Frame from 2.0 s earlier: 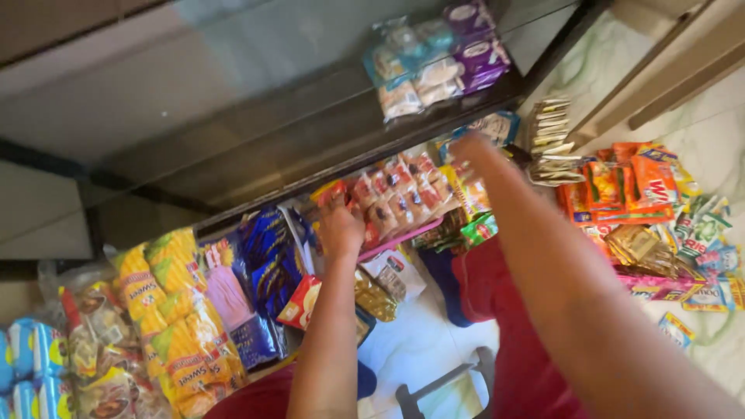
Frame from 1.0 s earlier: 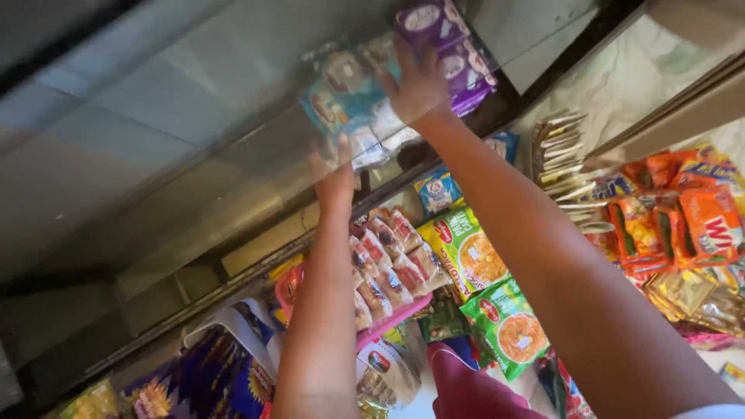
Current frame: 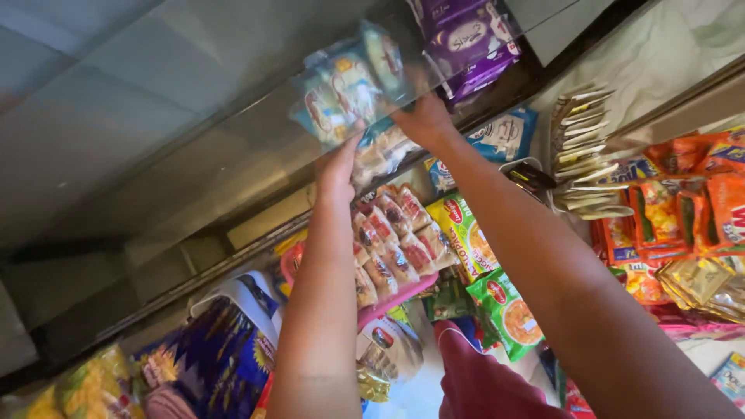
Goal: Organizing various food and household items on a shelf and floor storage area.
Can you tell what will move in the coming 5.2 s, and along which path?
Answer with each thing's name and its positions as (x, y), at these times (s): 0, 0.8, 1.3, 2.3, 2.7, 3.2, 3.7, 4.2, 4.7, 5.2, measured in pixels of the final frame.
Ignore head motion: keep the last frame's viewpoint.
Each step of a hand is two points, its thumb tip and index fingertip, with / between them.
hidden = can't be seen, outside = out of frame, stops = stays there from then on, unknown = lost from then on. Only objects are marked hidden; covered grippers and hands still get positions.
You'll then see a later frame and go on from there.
purple sanitary pad pack: (473, 51) (473, 51) (473, 51) (473, 51) (473, 51) (445, 65) (420, 138) (371, 317) outside outside
purple sanitary pad pack: (443, 10) (443, 10) (443, 10) (443, 10) (443, 10) outside (394, 71) (287, 280) outside outside
bunch of teal and white packs: (355, 99) (319, 255) (310, 330) (297, 356) stops
left hand: (362, 127)/(343, 119) (317, 297)/(264, 286) (319, 388)/(279, 382) (381, 273)/(371, 252) (406, 137)/(389, 120) (435, 105)/(438, 103) (402, 170)/(387, 151) (342, 332)/(355, 329) outside outside
right hand: (382, 104)/(405, 66) (335, 261)/(340, 207) (347, 351)/(354, 301) (426, 283)/(401, 243) (471, 71)/(493, 36) (440, 38)/outside (422, 93)/(418, 82) (341, 267)/(338, 246) outside/(254, 414) outside

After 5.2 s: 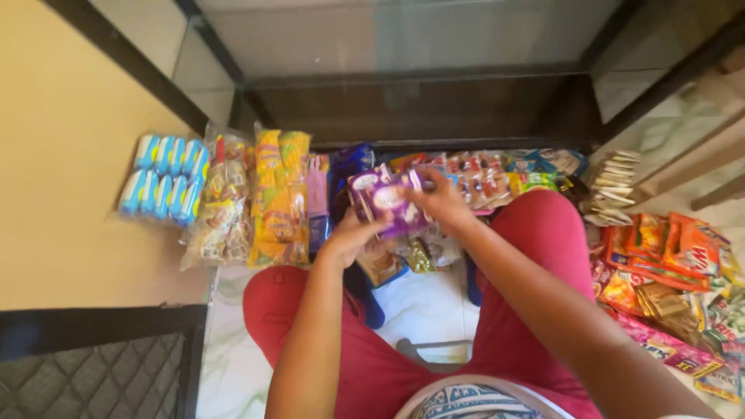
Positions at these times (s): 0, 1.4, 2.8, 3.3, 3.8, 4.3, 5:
purple sanitary pad pack: (396, 206) (396, 135) (368, 129) (378, 147) (387, 143) (382, 143) (400, 135)
left hand: (389, 215)/(383, 206) (390, 132)/(374, 115) (375, 133)/(335, 91) (367, 149)/(343, 141) (339, 131)/(345, 137) (384, 132)/(349, 126) (401, 127)/(361, 108)
right hand: (406, 199)/(417, 180) (412, 101)/(402, 92) (383, 145)/(388, 86) (392, 150)/(382, 119) (406, 109)/(396, 114) (396, 121)/(399, 101) (411, 113)/(409, 98)

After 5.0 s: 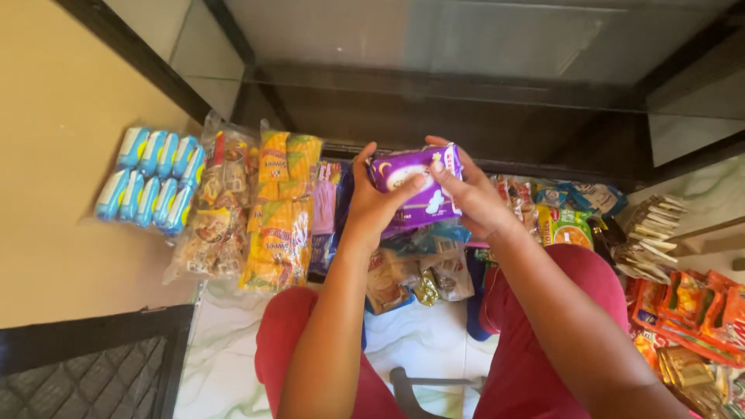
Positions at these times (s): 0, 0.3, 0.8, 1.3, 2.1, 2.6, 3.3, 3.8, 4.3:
purple sanitary pad pack: (417, 186) (412, 184) outside outside outside outside hidden hidden hidden
purple sanitary pad pack: hidden hidden (403, 210) (403, 210) (403, 210) (403, 210) (376, 215) (385, 212) (412, 187)
left hand: (420, 180)/(374, 146) (417, 185)/(369, 141) outside outside outside outside (369, 204)/(356, 199) (374, 209)/(358, 217) (402, 209)/(353, 149)
right hand: (434, 167)/(431, 141) (439, 185)/(451, 139) outside outside outside outside (408, 198)/(405, 186) (403, 217)/(410, 205) (435, 204)/(432, 145)

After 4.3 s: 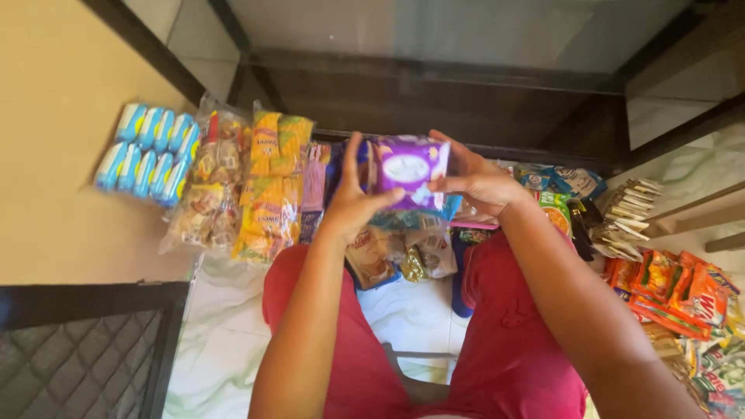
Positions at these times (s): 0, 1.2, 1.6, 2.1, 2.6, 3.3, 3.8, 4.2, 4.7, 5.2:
purple sanitary pad pack: (409, 173) (354, 154) (354, 153) (402, 163) (449, 173) (455, 169) (460, 181) (459, 199) (530, 75) outside
pink cloth: (313, 186) hidden (434, 156) (498, 179) (563, 128) (490, 209) (603, 119) (491, 167) (705, 2) outside
left hand: (399, 194)/(355, 139) (325, 160)/(318, 146) (337, 152)/(332, 141) (411, 170)/(426, 150) (436, 163)/(429, 153) (463, 168)/(481, 127) (453, 167)/(444, 162) (455, 177)/(452, 166) (512, 71)/(479, 51) outside
right hand: (430, 189)/(428, 135) (331, 179)/(325, 162) (471, 138)/(464, 127) (418, 195)/(429, 140) (594, 87)/(583, 67) (470, 161)/(492, 120) (631, 74)/(644, 68) (481, 157)/(499, 124) (658, 12)/outside outside

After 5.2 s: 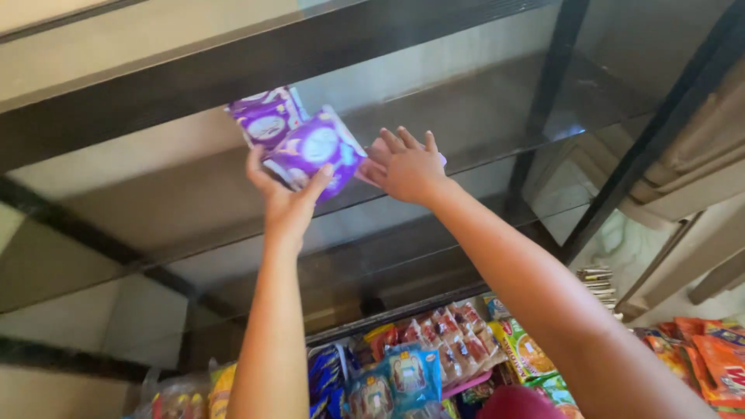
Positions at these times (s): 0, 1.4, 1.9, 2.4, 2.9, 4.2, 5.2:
purple sanitary pad pack: (265, 118) (265, 118) (265, 118) (265, 118) (265, 118) hidden (278, 170)
purple sanitary pad pack: (315, 155) (402, 115) (458, 138) (330, 195) (189, 237) (263, 138) (245, 97)
pink cloth: (382, 157) (540, 83) (564, 146) (429, 175) (298, 193) (334, 156) (313, 172)
left hand: (326, 169)/(266, 145) (412, 148)/(364, 98) (471, 174)/(415, 122) (344, 232)/(285, 185) (212, 264)/(145, 240) (275, 154)/(219, 122) (247, 141)/(243, 135)
right hand: (371, 173)/(372, 148) (528, 91)/(539, 81) (495, 155)/(490, 127) (380, 196)/(378, 159) (291, 206)/(301, 186) (300, 142)/(296, 119) (288, 133)/(286, 130)

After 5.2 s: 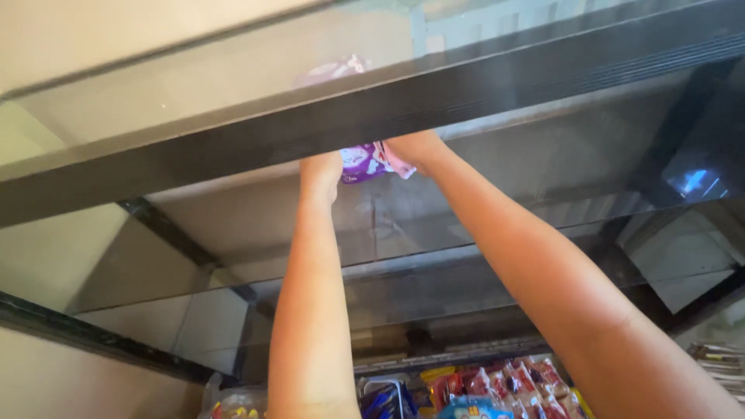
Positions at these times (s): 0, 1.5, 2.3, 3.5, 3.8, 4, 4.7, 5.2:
purple sanitary pad pack: (363, 161) (174, 224) hidden hidden hidden hidden hidden hidden
pink cloth: (399, 164) (272, 208) (433, 411) outside outside outside outside outside
left hand: (332, 126)/(326, 118) (189, 218)/(125, 190) outside/(380, 416) outside outside outside outside outside/(419, 401)
right hand: (379, 119)/(374, 115) (226, 186)/(233, 159) (418, 384)/(422, 379) outside outside outside outside outside

